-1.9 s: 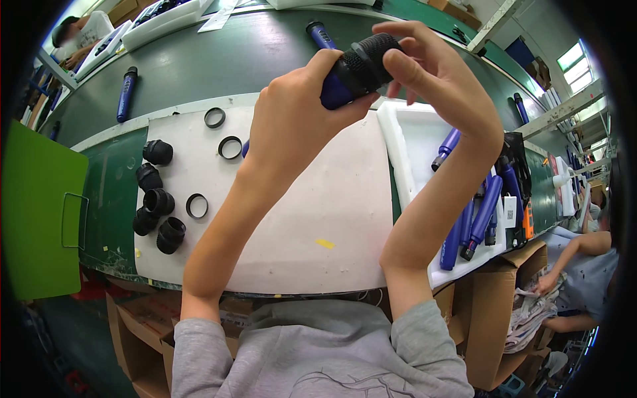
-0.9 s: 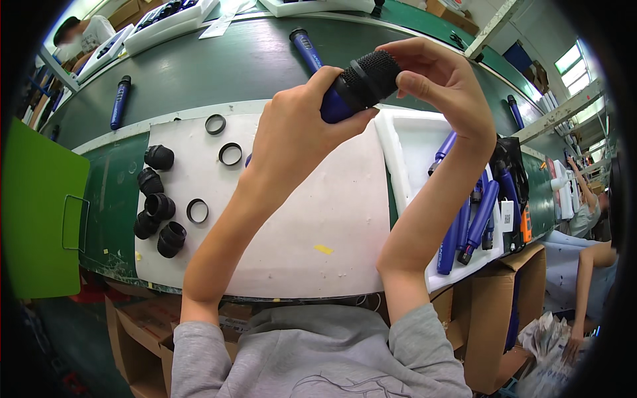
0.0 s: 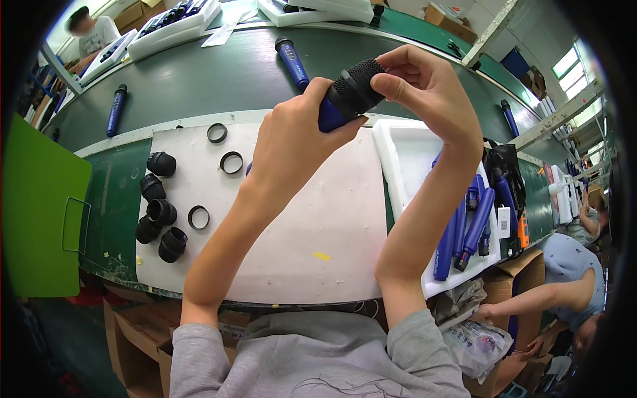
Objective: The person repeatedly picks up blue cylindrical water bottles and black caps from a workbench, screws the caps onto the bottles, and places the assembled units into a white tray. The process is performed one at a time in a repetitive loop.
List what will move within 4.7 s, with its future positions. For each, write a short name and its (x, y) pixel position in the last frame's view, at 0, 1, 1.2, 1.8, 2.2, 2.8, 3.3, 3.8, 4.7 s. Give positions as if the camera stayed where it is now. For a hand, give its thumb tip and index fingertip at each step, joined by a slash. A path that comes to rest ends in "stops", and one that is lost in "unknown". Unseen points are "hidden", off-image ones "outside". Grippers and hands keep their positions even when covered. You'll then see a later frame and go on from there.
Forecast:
blue microphone body: (326, 119) (301, 168) (317, 139) (321, 117) (319, 163) (326, 118) (310, 173) (311, 104) (311, 115)
black mesh microphone cap: (360, 87) (376, 91) (377, 91) (362, 78) (372, 89) (347, 84) (356, 105) (319, 75) (331, 78)
left hand: (361, 123)/(330, 100) (378, 129)/(362, 136) (387, 134)/(360, 125) (373, 120)/(343, 106) (385, 145)/(361, 150) (361, 125)/(340, 121) (357, 173)/(352, 165) (335, 116)/(312, 80) (343, 119)/(326, 102)
right hand: (369, 84)/(374, 66) (399, 112)/(375, 52) (404, 113)/(380, 47) (365, 76)/(362, 41) (363, 42)/outside (331, 25)/(326, 11) (330, 42)/(301, 9) (303, 30)/(312, 24) (316, 33)/(318, 18)

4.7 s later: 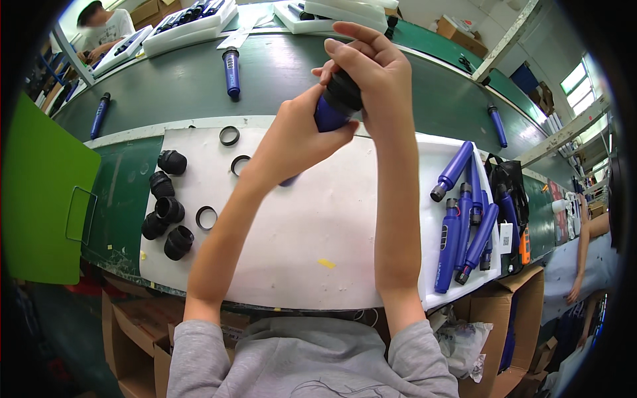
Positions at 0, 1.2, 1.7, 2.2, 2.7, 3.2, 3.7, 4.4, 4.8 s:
blue microphone body: (323, 124) (322, 117) (324, 172) (313, 173) (315, 159) (331, 126) (332, 131) (327, 127) (336, 167)
black mesh microphone cap: (345, 90) (323, 95) (362, 110) (354, 109) (347, 98) (348, 95) (366, 78) (357, 79) (362, 83)
left hand: (355, 130)/(338, 112) (346, 113)/(325, 99) (370, 153)/(352, 151) (364, 156)/(348, 156) (357, 138)/(345, 138) (357, 130)/(343, 120) (369, 128)/(339, 101) (367, 99)/(332, 106) (328, 87)/(339, 109)
right hand: (334, 44)/(335, 30) (313, 53)/(323, 40) (353, 71)/(322, 33) (345, 68)/(316, 25) (333, 58)/(318, 29) (334, 48)/(327, 26) (398, 21)/(342, 35) (371, 28)/(338, 56) (376, 27)/(342, 49)

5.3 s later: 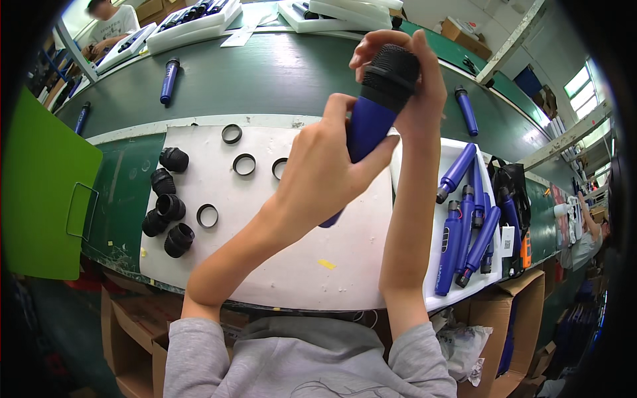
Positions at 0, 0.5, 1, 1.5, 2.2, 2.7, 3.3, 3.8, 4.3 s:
blue microphone body: (362, 144) (391, 157) (326, 105) (364, 86) (376, 92) (372, 89) (367, 88) (363, 87) (316, 80)
black mesh microphone cap: (390, 77) (396, 68) (320, 47) (369, 58) (371, 73) (361, 70) (357, 72) (354, 73) (317, 64)
blue microphone body: (457, 171) (457, 171) (457, 171) (457, 171) (457, 171) (460, 167) (408, 109) (168, 92) (208, 92)
left hand: (395, 146)/(359, 118) (403, 155)/(388, 140) (300, 69)/(311, 94) (312, 77)/(318, 87) (360, 112)/(348, 98) (456, 191)/(442, 174) (417, 76)/(386, 52) (122, 101)/(138, 87) (195, 55)/(213, 47)
right hand: (426, 32)/(369, 37) (438, 39)/(374, 30) (312, 97)/(311, 98) (354, 95)/(368, 90) (368, 104)/(383, 99) (368, 99)/(385, 86) (375, 98)/(393, 87) (368, 95)/(365, 90) (270, 171)/(276, 156)

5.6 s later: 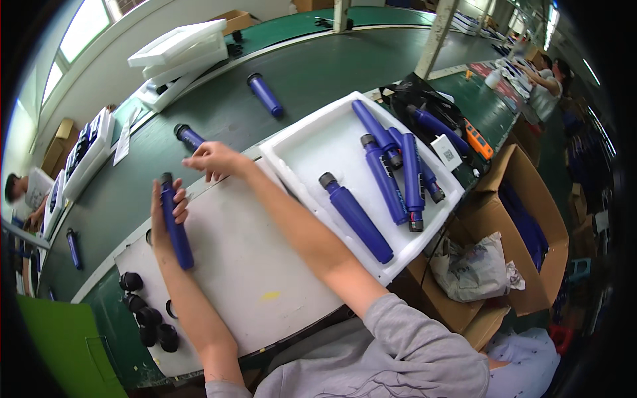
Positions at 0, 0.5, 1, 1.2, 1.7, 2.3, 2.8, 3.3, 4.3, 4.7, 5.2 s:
blue microphone body: (175, 224) (197, 217) (208, 205) (208, 209) (201, 204) (209, 215) (199, 213) (184, 201) stops
black mesh microphone cap: (168, 337) (168, 337) (168, 337) (167, 335) (143, 186) (197, 144) (186, 161) (173, 156) (174, 153) stops
left hand: (154, 181)/(180, 180) (181, 160)/(210, 172) (193, 160)/(213, 163) (195, 164)/(213, 164) (186, 171)/(203, 171) (189, 162)/(215, 175) (172, 159)/(201, 168) (144, 172)/(187, 148) (145, 166)/(195, 157) stops
right hand: (185, 165)/(195, 162) (193, 169)/(198, 165) (169, 328)/(154, 317) (179, 342)/(168, 341) (137, 200)/(146, 164) (188, 142)/(201, 133) (178, 155)/(185, 154) (167, 157)/(160, 142) (166, 161)/(167, 133) (165, 163)/(169, 132) (160, 166)/(174, 128)

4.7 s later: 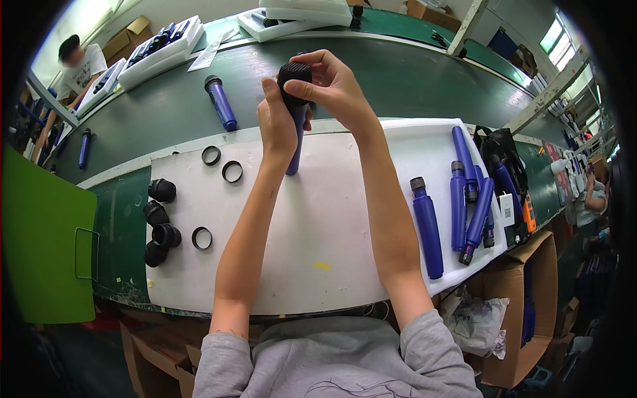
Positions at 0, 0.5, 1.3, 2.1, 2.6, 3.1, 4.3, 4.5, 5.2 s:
right hand: (285, 86)/(295, 61) (276, 87)/(299, 60) (293, 79)/(298, 53) (290, 87)/(299, 61) (285, 88)/(301, 62) (295, 83)/(291, 60) (286, 92)/(310, 64) (284, 95)/(312, 66) (301, 87)/(296, 61)

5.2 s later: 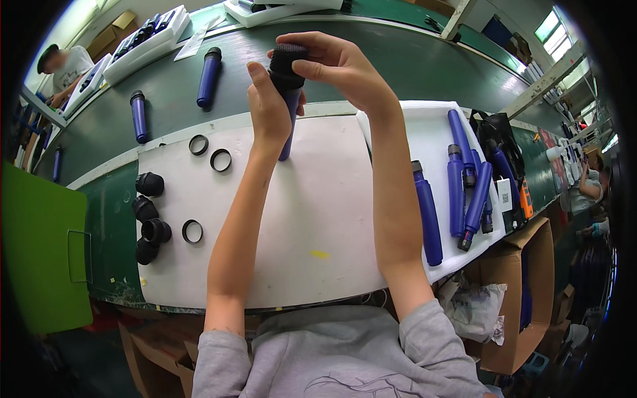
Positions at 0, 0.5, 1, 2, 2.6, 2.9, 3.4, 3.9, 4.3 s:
blue microphone body: (289, 117) (294, 122) (314, 108) (329, 112) (326, 116) (329, 97) (335, 133) (315, 128) (308, 107)
black mesh microphone cap: (288, 65) (300, 69) (340, 58) (362, 55) (361, 54) (346, 53) (348, 64) (333, 59) (317, 51)
left hand: (244, 63)/(300, 88) (250, 60)/(310, 85) (327, 109)/(330, 122) (355, 115)/(345, 119) (352, 113)/(345, 120) (352, 107)/(337, 113) (359, 124)/(350, 130) (330, 114)/(331, 120) (330, 100)/(319, 105)
right hand: (290, 68)/(284, 43) (289, 63)/(281, 51) (342, 27)/(332, 29) (364, 16)/outside (364, 17)/(327, 1) (338, 21)/(331, 13) (336, 34)/(302, 22) (324, 28)/(289, 16) (301, 33)/(303, 31)

